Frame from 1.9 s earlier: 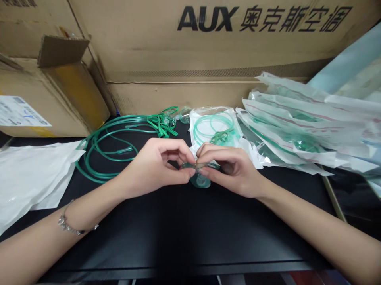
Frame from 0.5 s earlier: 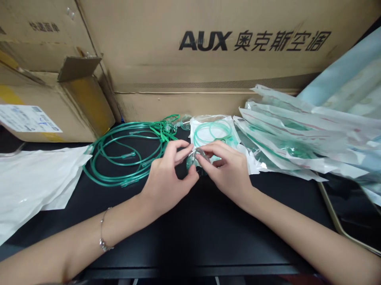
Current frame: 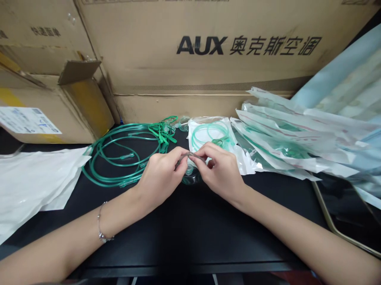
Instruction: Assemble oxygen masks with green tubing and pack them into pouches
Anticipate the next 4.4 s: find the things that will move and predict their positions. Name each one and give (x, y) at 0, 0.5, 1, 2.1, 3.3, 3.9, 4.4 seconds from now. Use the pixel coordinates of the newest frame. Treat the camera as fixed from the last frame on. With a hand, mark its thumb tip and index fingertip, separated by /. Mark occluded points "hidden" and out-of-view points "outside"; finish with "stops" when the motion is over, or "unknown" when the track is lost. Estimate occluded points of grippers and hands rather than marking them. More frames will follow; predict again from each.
clear oxygen mask: (190, 169) (190, 171) (197, 166) (179, 158) (179, 154) stops
left hand: (185, 158)/(189, 156) (184, 158)/(179, 167) (192, 160)/(196, 158) (177, 160)/(176, 159) (167, 197)/(177, 171) (167, 198)/(177, 171) unknown
right hand: (194, 156)/(194, 162) (192, 157)/(195, 169) (194, 151)/(189, 154) (186, 169)/(176, 147) (204, 198)/(188, 174) (199, 205)/(183, 181) (199, 205)/(184, 180)

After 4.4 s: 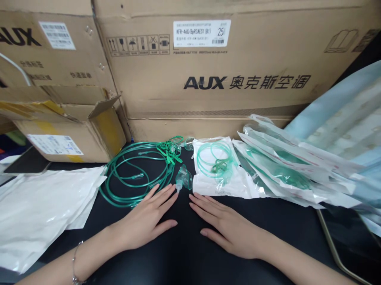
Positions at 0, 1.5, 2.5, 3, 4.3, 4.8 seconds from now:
green elastic strap: (170, 154) (172, 145) (214, 216) (206, 221) (207, 230) (206, 232)
right hand: (203, 231)/(189, 204) (191, 167)/(183, 153) (217, 148)/(209, 153) (202, 174)/(197, 179) (200, 180)/(204, 174) (198, 179)/(206, 178)

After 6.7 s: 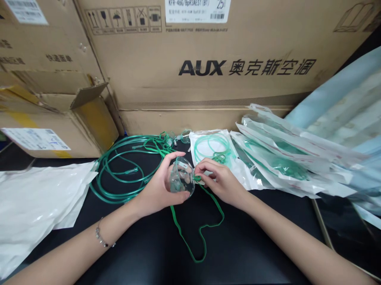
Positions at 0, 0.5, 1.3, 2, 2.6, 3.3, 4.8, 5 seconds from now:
clear oxygen mask: (182, 177) (182, 179) (186, 179) (202, 167) (207, 162) (199, 173) (196, 176) (196, 176)
green elastic strap: (202, 234) (197, 238) (195, 238) (196, 242) (199, 239) (199, 233) (182, 227) (183, 227)
left hand: (191, 193)/(185, 155) (191, 198)/(188, 156) (192, 192)/(186, 146) (171, 193)/(168, 197) (162, 193)/(164, 194) (182, 175)/(179, 172) (184, 175)/(183, 174) (184, 174)/(181, 182)
right hand: (198, 173)/(196, 178) (206, 164)/(205, 169) (194, 174)/(195, 174) (207, 160)/(204, 157) (210, 152)/(202, 151) (200, 163)/(192, 158) (198, 167)/(190, 161) (196, 169)/(190, 161)

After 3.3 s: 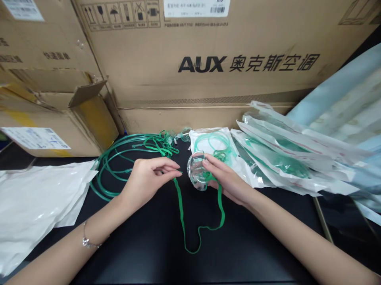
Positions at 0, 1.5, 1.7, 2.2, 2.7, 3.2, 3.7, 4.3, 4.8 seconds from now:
clear oxygen mask: (199, 171) (197, 174) (196, 175) (193, 178) (197, 178) (197, 184) (197, 184) (199, 172) (195, 174)
green elastic strap: (199, 231) (182, 226) (182, 225) (181, 222) (180, 220) (179, 224) (179, 225) (189, 201) (178, 214)
left hand: (182, 173)/(179, 171) (184, 173)/(183, 172) (184, 173)/(181, 181) (180, 178)/(177, 186) (182, 178)/(186, 179) (183, 177)/(183, 179) (174, 168)/(173, 170) (186, 174)/(186, 166) (192, 184)/(186, 172)
right hand: (200, 161)/(192, 156) (198, 166)/(190, 159) (197, 167)/(190, 160) (193, 174)/(185, 164) (199, 167)/(186, 161) (202, 170)/(186, 168) (202, 170)/(186, 169) (203, 162)/(194, 156) (191, 166)/(196, 156)

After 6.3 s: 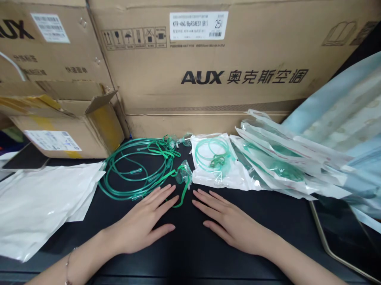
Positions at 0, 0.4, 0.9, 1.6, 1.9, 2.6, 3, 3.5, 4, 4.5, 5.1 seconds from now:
green oxygen tubing: (135, 169) (135, 169) (135, 169) (140, 168) (140, 166) (135, 160) (139, 156) (158, 115) (206, 90) (187, 144) (213, 224)
green elastic strap: (159, 148) (159, 148) (159, 148) (159, 148) (159, 148) (159, 148) (142, 124) (129, 164) stops
right hand: (205, 223)/(191, 203) (205, 223)/(191, 203) (206, 223)/(191, 203) (198, 181)/(188, 177) (201, 185)/(191, 180) (159, 155)/(165, 148) (161, 135)/(160, 125) (198, 95)/(197, 81) (267, 81)/(262, 76) (249, 123)/(249, 115) (253, 171)/(247, 160)

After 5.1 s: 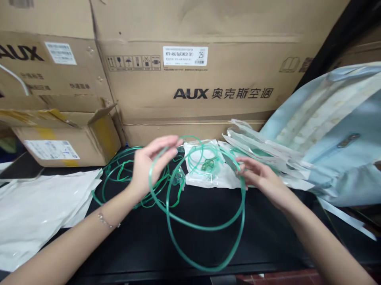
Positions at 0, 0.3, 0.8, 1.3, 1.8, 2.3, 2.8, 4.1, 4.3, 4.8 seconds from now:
clear oxygen mask: (177, 176) (177, 176) (177, 176) (177, 176) (179, 172) (160, 142) (168, 158) (168, 163) (167, 163) (166, 165)
green elastic strap: (166, 203) (166, 203) (166, 203) (166, 203) (163, 201) (172, 159) (166, 194) (165, 195) (164, 198) (163, 204)
green oxygen tubing: (201, 210) (209, 228) (211, 228) (211, 235) (211, 246) (204, 229) (202, 225) (204, 231) stops
left hand: (175, 148)/(179, 139) (171, 170)/(186, 170) (176, 166)/(182, 162) (186, 166)/(193, 165) (185, 173)/(179, 173) (159, 147)/(156, 143) (165, 158)/(169, 151) (173, 161)/(165, 154) (174, 162)/(166, 156) (176, 162)/(166, 158)
right hand: (234, 169)/(230, 161) (231, 184)/(226, 172) (197, 170)/(192, 169) (213, 164)/(204, 156) (195, 172)/(188, 167) (193, 163)/(187, 167) (191, 170)/(187, 176) (186, 174)/(188, 183) (186, 175)/(189, 184) (185, 179)/(186, 185)

